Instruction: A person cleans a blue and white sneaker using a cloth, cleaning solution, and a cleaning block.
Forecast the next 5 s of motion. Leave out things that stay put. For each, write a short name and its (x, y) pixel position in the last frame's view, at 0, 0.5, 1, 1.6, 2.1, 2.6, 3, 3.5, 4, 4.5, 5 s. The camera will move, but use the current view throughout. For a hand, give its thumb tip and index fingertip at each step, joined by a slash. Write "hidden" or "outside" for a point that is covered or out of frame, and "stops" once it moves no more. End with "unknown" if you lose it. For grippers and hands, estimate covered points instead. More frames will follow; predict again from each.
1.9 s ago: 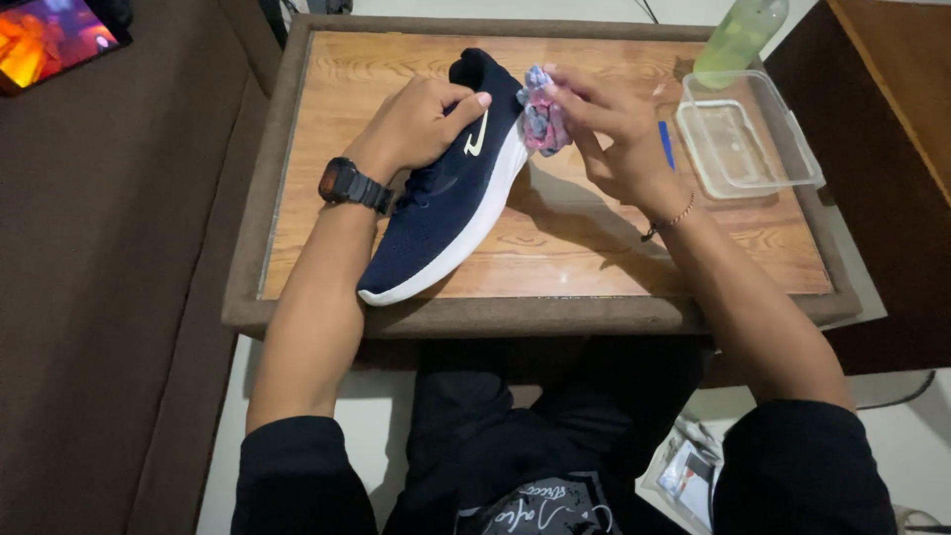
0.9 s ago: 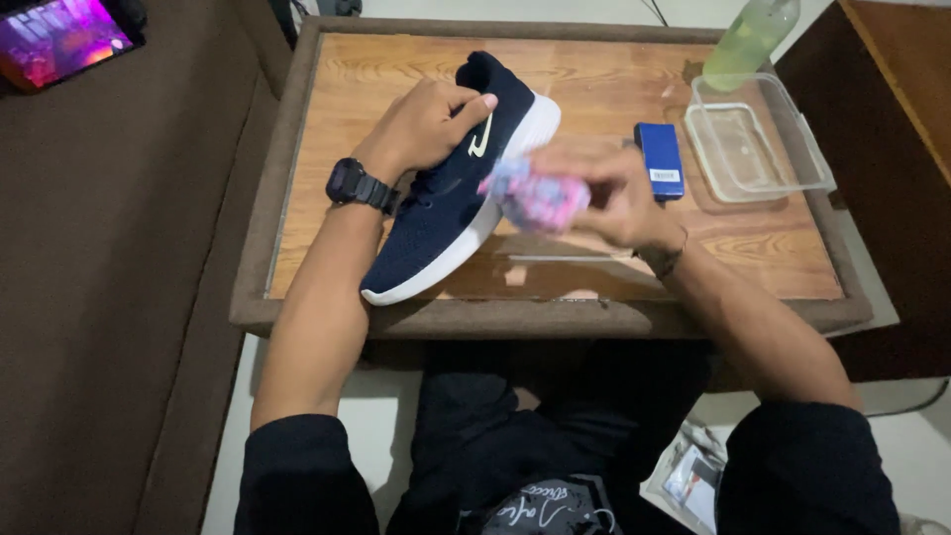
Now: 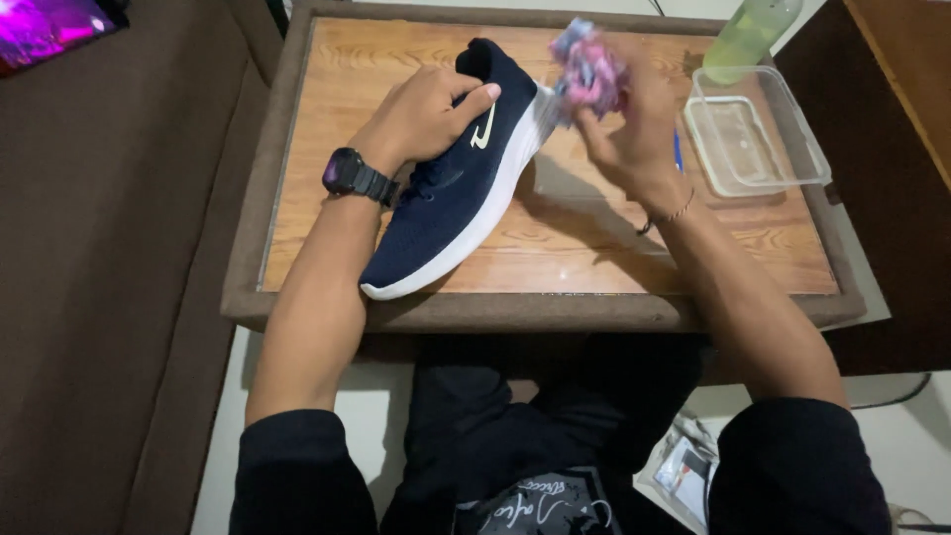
pink and blue cloth: (587, 71) (532, 135) (573, 77) (522, 160) (563, 115) (529, 165) (539, 187) (550, 123) (546, 130) (527, 183) (532, 159)
right hand: (572, 103)/(592, 45) (526, 163)/(512, 127) (562, 92)/(565, 55) (515, 189)/(509, 155) (556, 141)/(562, 103) (516, 198)/(519, 163) (550, 222)/(570, 183) (535, 145)/(534, 114) (538, 159)/(548, 124) (531, 216)/(528, 176) (522, 190)/(523, 156)

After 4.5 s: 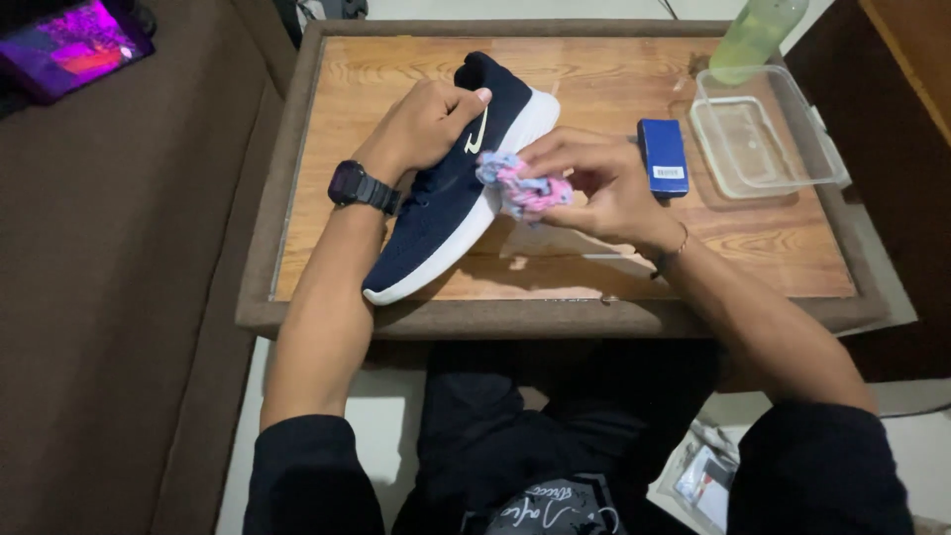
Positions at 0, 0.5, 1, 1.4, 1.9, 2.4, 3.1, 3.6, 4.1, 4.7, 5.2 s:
pink and blue cloth: (525, 186) (530, 163) (544, 150) (532, 166) (542, 160) (523, 162) (523, 194) (539, 129) (498, 218) (566, 126) (536, 200)
left hand: (480, 95)/(439, 133) (478, 94)/(440, 132) (476, 95)/(437, 131) (476, 93)/(436, 133) (482, 95)/(442, 132) (480, 94)/(440, 132) (480, 94)/(441, 130) (494, 100)/(467, 132) (492, 95)/(457, 132) (493, 96)/(449, 135) (485, 97)/(447, 132)
right hand: (530, 218)/(525, 179) (521, 193)/(520, 160) (552, 176)/(560, 141) (521, 195)/(521, 165) (548, 186)/(548, 151) (529, 201)/(511, 166) (542, 221)/(542, 196) (547, 163)/(522, 131) (514, 258)/(499, 243) (565, 151)/(549, 119) (552, 231)/(535, 208)

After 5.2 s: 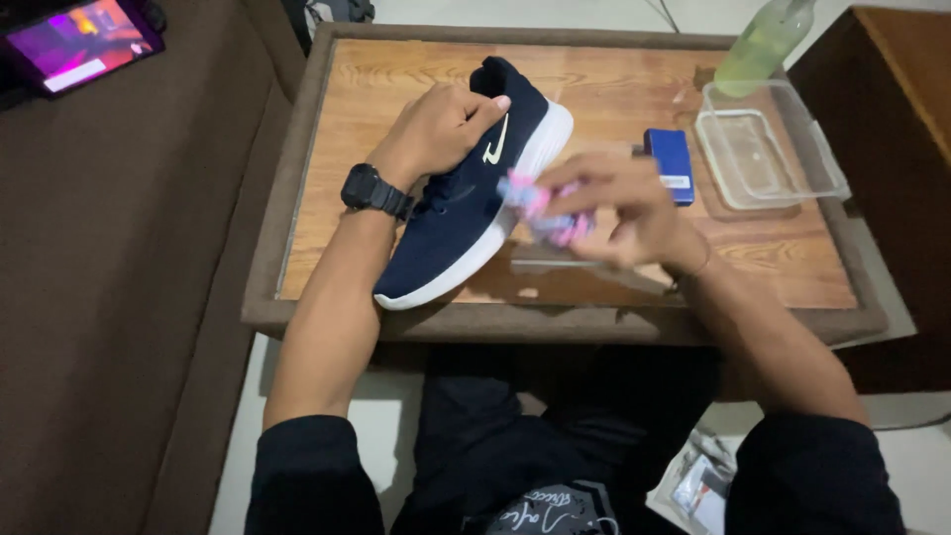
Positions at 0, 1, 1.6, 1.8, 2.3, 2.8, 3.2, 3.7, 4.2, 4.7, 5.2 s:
pink and blue cloth: (545, 208) (545, 231) (548, 166) (531, 187) (502, 234) (494, 280) (553, 136) (513, 208) (501, 283) (566, 145) (518, 253)
right hand: (560, 239)/(545, 216) (555, 259)/(543, 225) (536, 201)/(532, 178) (534, 225)/(511, 207) (504, 269)/(492, 262) (525, 322)/(514, 317) (560, 175)/(533, 146) (515, 251)/(500, 241) (536, 326)/(513, 323) (565, 169)/(547, 153) (534, 295)/(515, 273)

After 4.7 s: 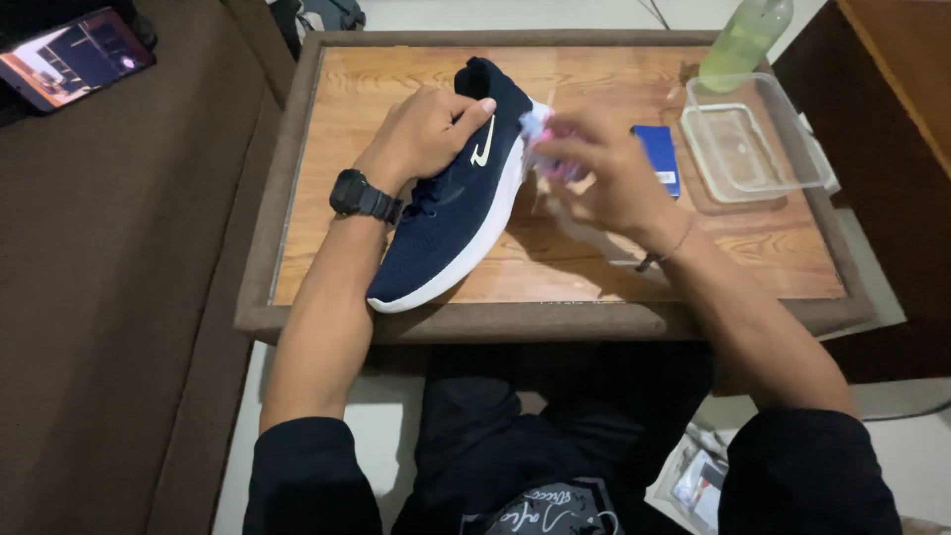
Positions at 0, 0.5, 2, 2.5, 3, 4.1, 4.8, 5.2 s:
pink and blue cloth: (550, 146) (506, 252) (645, 78) (643, 107) stops
blue cleaning block: (658, 159) (658, 159) (658, 159) (659, 167) (773, 99) (773, 83) (540, 173) (550, 142)
right hand: (550, 169)/(532, 154) (523, 294)/(503, 273) (641, 91)/(634, 64) (645, 169)/(655, 126) (747, 126)/(767, 80) (755, 101)/(769, 66) (538, 197)/(515, 158) (545, 168)/(527, 123)

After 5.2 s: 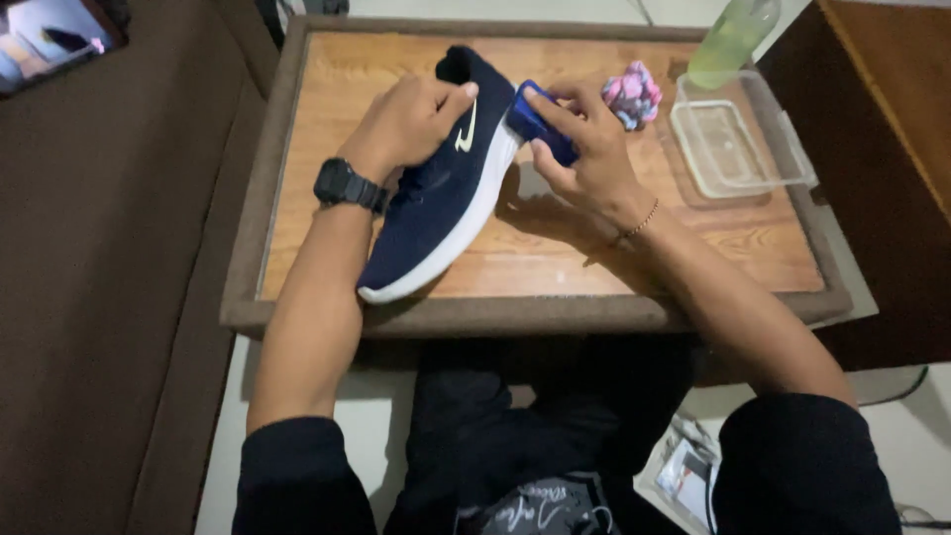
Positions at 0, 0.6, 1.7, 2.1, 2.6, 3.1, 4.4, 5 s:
blue cleaning block: (542, 123) (517, 159) (504, 182) (532, 116) (534, 134) (766, 76) (758, 95) (575, 111)
right hand: (536, 155)/(518, 109) (501, 171)/(488, 162) (500, 207)/(482, 194) (523, 144)/(511, 102) (530, 166)/(512, 134) (755, 98)/(772, 59) (752, 110)/(761, 74) (563, 142)/(565, 95)

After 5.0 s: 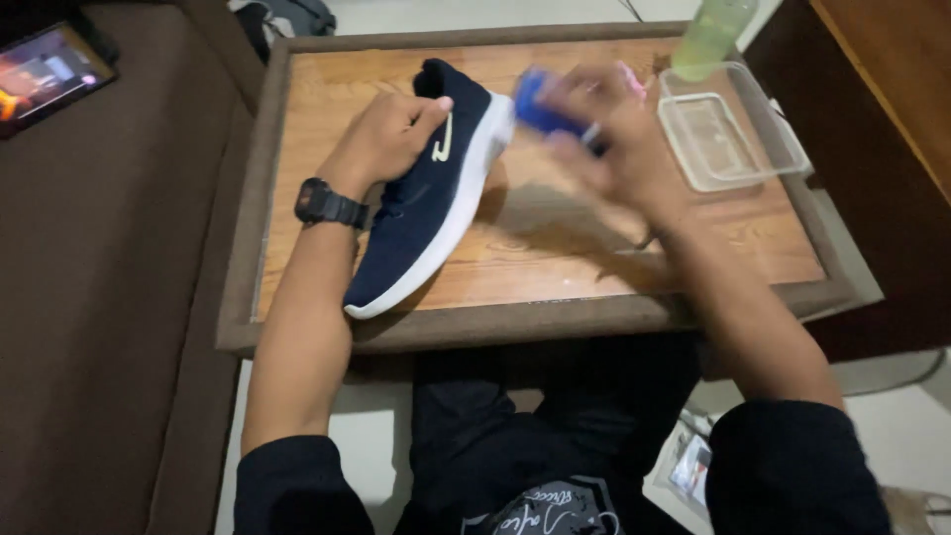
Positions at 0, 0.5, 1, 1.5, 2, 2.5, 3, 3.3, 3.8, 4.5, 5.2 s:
blue cleaning block: (554, 110) (507, 145) (517, 107) (517, 112) (530, 97) (537, 89) (502, 160) (484, 168) (452, 256) (492, 133) (511, 94)
left hand: (440, 103)/(406, 143) (444, 106)/(412, 146) (448, 107)/(419, 146) (445, 106)/(414, 152) (450, 109)/(414, 152) (447, 107)/(408, 145) (443, 113)/(423, 149) stops
right hand: (546, 141)/(544, 94) (511, 168)/(489, 141) (516, 127)/(494, 107) (506, 135)/(488, 107) (523, 110)/(509, 77) (527, 106)/(520, 83) (493, 188)/(474, 166) (485, 194)/(456, 179) (467, 284)/(430, 285) (487, 165)/(464, 135) (504, 119)/(486, 84)

